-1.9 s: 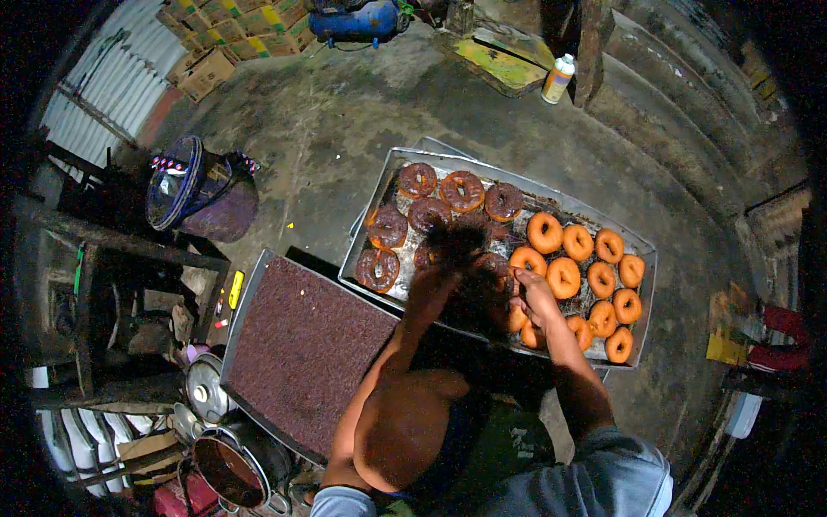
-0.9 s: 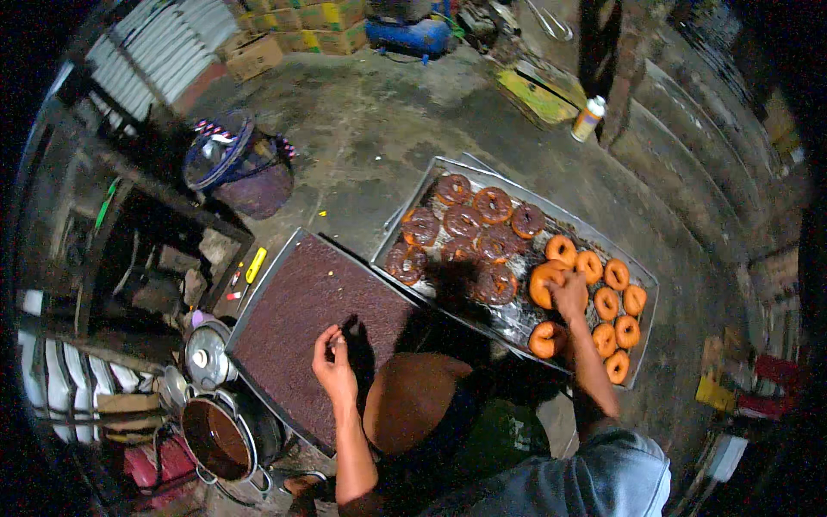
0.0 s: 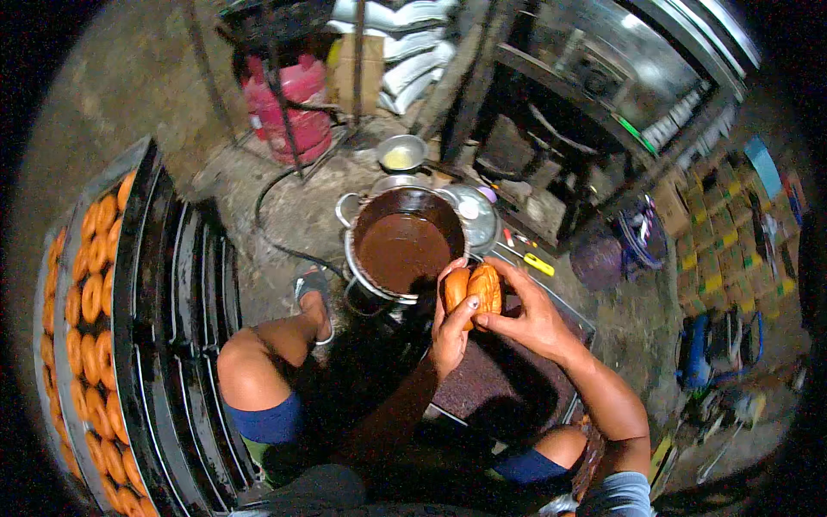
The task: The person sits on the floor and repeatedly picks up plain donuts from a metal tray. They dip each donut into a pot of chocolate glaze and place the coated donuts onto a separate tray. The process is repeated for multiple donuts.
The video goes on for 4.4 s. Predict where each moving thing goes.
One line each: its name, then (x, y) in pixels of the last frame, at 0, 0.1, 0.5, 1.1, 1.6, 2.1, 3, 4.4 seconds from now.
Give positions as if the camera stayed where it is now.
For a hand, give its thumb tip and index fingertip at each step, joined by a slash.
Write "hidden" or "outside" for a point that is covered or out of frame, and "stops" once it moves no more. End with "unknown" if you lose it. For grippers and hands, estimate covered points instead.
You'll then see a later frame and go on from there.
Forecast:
ring donut: (485, 292) (445, 270) (387, 255) (431, 242) (407, 240) (469, 258) (564, 341) (527, 332)
ring donut: (457, 293) (419, 273) (299, 270) (371, 258) (333, 256) (402, 265) (556, 352) (504, 347)
left hand: (469, 301)/(457, 263) (434, 284)/(415, 248) (255, 285)/(274, 253) (343, 254)/(357, 243) (313, 252)/(327, 238) (380, 256)/(392, 248) (559, 364)/(569, 347) (503, 358)/(504, 340)
right hand: (478, 321)/(489, 261) (447, 291)/(450, 240) (398, 265)/(380, 245) (438, 243)/(426, 219) (403, 244)/(410, 224) (482, 259)/(463, 228) (577, 353)/(574, 342) (526, 345)/(529, 339)

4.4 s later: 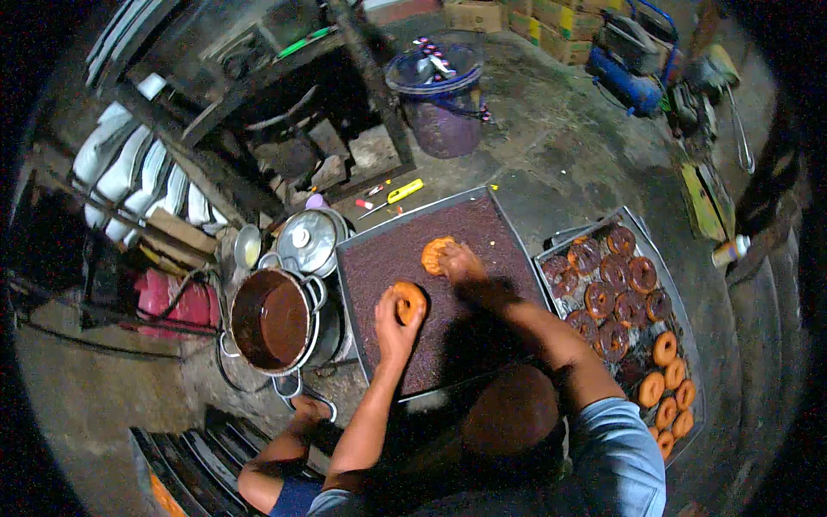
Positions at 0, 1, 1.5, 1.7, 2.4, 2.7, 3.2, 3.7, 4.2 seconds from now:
ring donut: (438, 255) (585, 364) stops
ring donut: (408, 302) (522, 221) (635, 354) stops
ring donut: (664, 349) (664, 349) (664, 349) (665, 347) (660, 299) (355, 381) (265, 395) (248, 412) (267, 371)
ring donut: (675, 372) (675, 372) (675, 372) (675, 372) (674, 304) (327, 378) (259, 380) (275, 342) (252, 350)
left hand: (419, 310)/(404, 296) (506, 215)/(509, 213) (631, 349)/(627, 336) (653, 333)/(652, 313) (375, 333)/(376, 301) (315, 356)/(351, 317) (264, 386)/(263, 368) (244, 418)/(243, 399) (262, 378)/(264, 348)
right hand: (440, 271)/(437, 263) (610, 370)/(608, 370) (641, 372)/(647, 358) (647, 349)/(658, 340) (643, 316)/(677, 284) (339, 365)/(336, 329) (283, 382)/(262, 354) (295, 345)/(280, 335) (281, 346)/(254, 324)

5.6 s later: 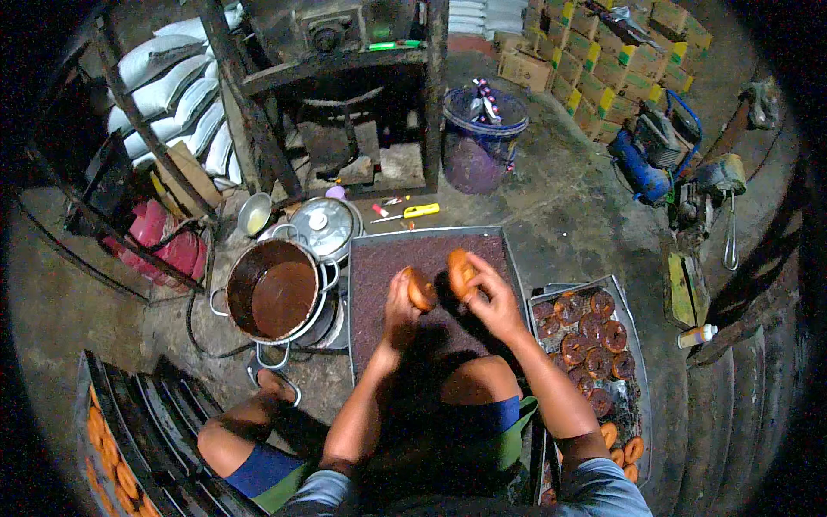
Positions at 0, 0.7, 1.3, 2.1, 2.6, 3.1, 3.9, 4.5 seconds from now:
ring donut: (419, 288) (427, 297) (410, 318) (506, 242) (607, 432) (628, 419) stops
ring donut: (460, 274) (455, 266) (491, 292) (622, 392) (630, 394) stops
ring donut: (571, 450) (571, 450) (571, 450) (571, 450) (571, 450) (615, 414) (324, 315) (227, 371)
ring donut: (628, 442) (628, 442) (628, 442) (628, 442) (611, 438) (597, 435) (281, 356) (261, 314)
left hand: (416, 289)/(410, 272) (412, 282)/(425, 282) (409, 328)/(410, 317) (489, 239)/(490, 240) (595, 428)/(594, 424) (618, 415)/(620, 404) (297, 314)/(302, 282) (204, 386)/(206, 367)
right hand: (468, 297)/(467, 285) (458, 276)/(460, 270) (493, 293)/(491, 294) (629, 400)/(628, 399) (617, 439)/(613, 431) (599, 435)/(602, 444) (347, 332)/(324, 283) (289, 307)/(272, 296)

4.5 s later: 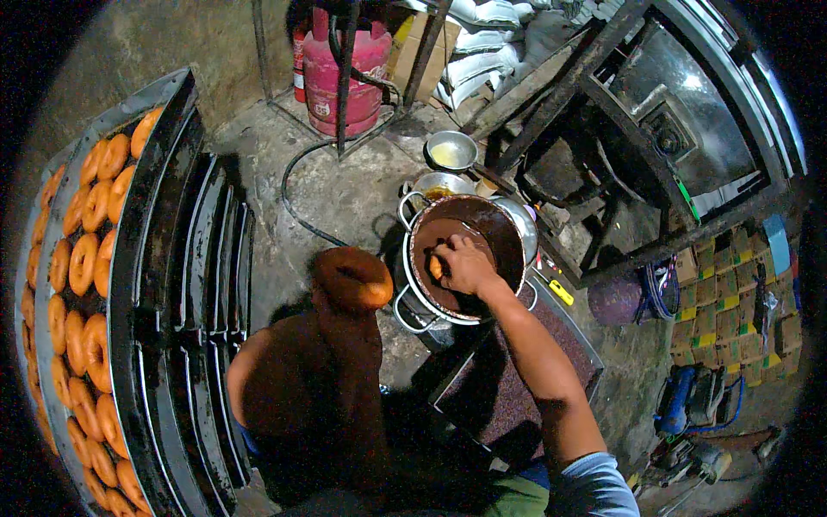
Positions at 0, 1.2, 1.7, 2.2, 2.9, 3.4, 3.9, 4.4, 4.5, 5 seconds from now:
ring donut: (353, 280) (412, 282) (565, 355) (578, 386) (528, 376) (494, 361) (548, 331) (544, 508) outside hidden
ring donut: (439, 266) (511, 309) (619, 369) (634, 393) (565, 391) (574, 427) outside outside stops
left hand: (316, 273)/(329, 250) (384, 278)/(405, 260) (570, 337)/(583, 331) (601, 362)/(606, 369) (533, 392)/(551, 379) (502, 380)/(504, 370) (566, 339)/(559, 342) (557, 511)/(557, 509) outside outside
right hand: (447, 275)/(439, 248) (519, 306)/(495, 291) (604, 387)/(624, 372) (620, 405)/(634, 394) (558, 396)/(564, 389) (574, 428)/(574, 420) outside outside outside outside

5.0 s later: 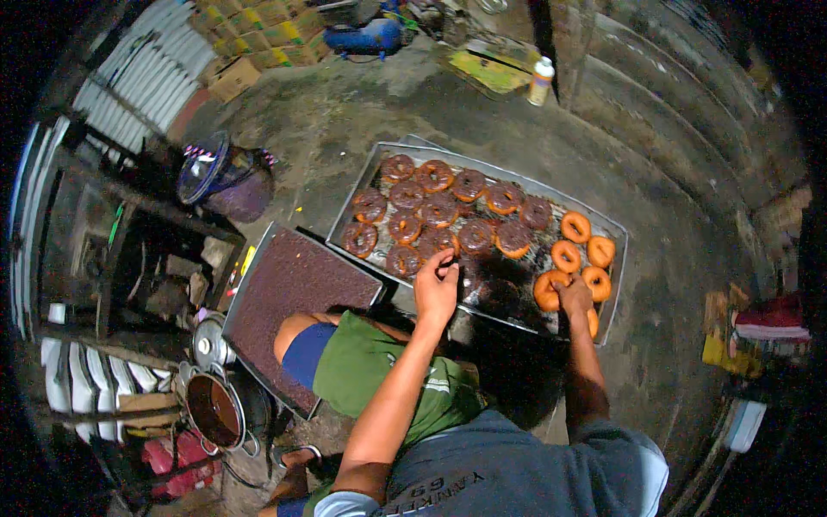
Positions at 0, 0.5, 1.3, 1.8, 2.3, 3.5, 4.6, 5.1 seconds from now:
ring donut: (552, 290) (264, 282) (235, 485) (242, 479) (205, 403) (210, 346) (276, 338) (263, 326)
ring donut: (563, 284) (291, 207) (233, 421) (221, 419) (184, 400) (211, 306) (321, 254) (548, 267)
left hand: (456, 269)/(451, 255) (250, 262)/(278, 229) (249, 504)/(230, 483) (253, 493)/(244, 476) (197, 408)/(197, 383) (213, 330)/(211, 324) (282, 340)/(284, 341) (251, 322)/(259, 322)
right hand: (555, 282)/(570, 278) (304, 226)/(314, 198) (237, 415)/(227, 417) (212, 410)/(219, 419) (198, 395)/(178, 383) (219, 296)/(215, 299) (333, 244)/(327, 245) (564, 265)/(557, 264)

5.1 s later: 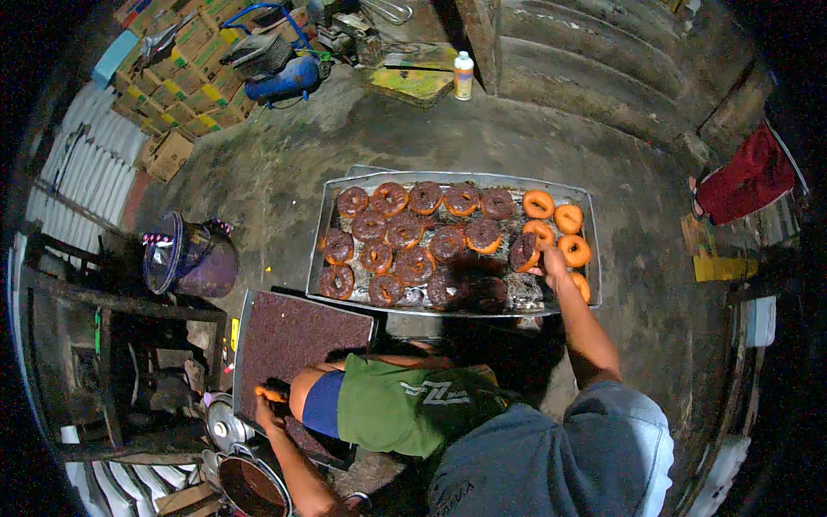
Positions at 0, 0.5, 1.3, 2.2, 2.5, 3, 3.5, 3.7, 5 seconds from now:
ring donut: (270, 393) (322, 289) hidden hidden hidden hidden hidden hidden hidden
ring donut: (523, 251) (519, 255) (510, 263) hidden hidden hidden hidden hidden hidden
ring donut: (574, 251) (574, 251) (566, 246) (311, 330) (220, 452) outside outside outside (236, 449)
ring donut: (579, 288) (579, 288) (579, 288) (320, 328) (225, 443) outside (263, 478) (263, 475) (199, 457)
left hand: (257, 393)/(265, 391) (308, 313)/(311, 301) (431, 296)/(432, 289) (281, 333)/(314, 296) (208, 451)/(206, 416) outside outside outside (224, 453)/(220, 432)
right hand: (538, 243)/(531, 245) (500, 251)/(493, 246) (558, 254)/(561, 248) (341, 334)/(319, 277) (210, 412)/(198, 404) outside/(251, 513) (265, 473)/(257, 474) (266, 469)/(257, 472) (218, 446)/(199, 437)

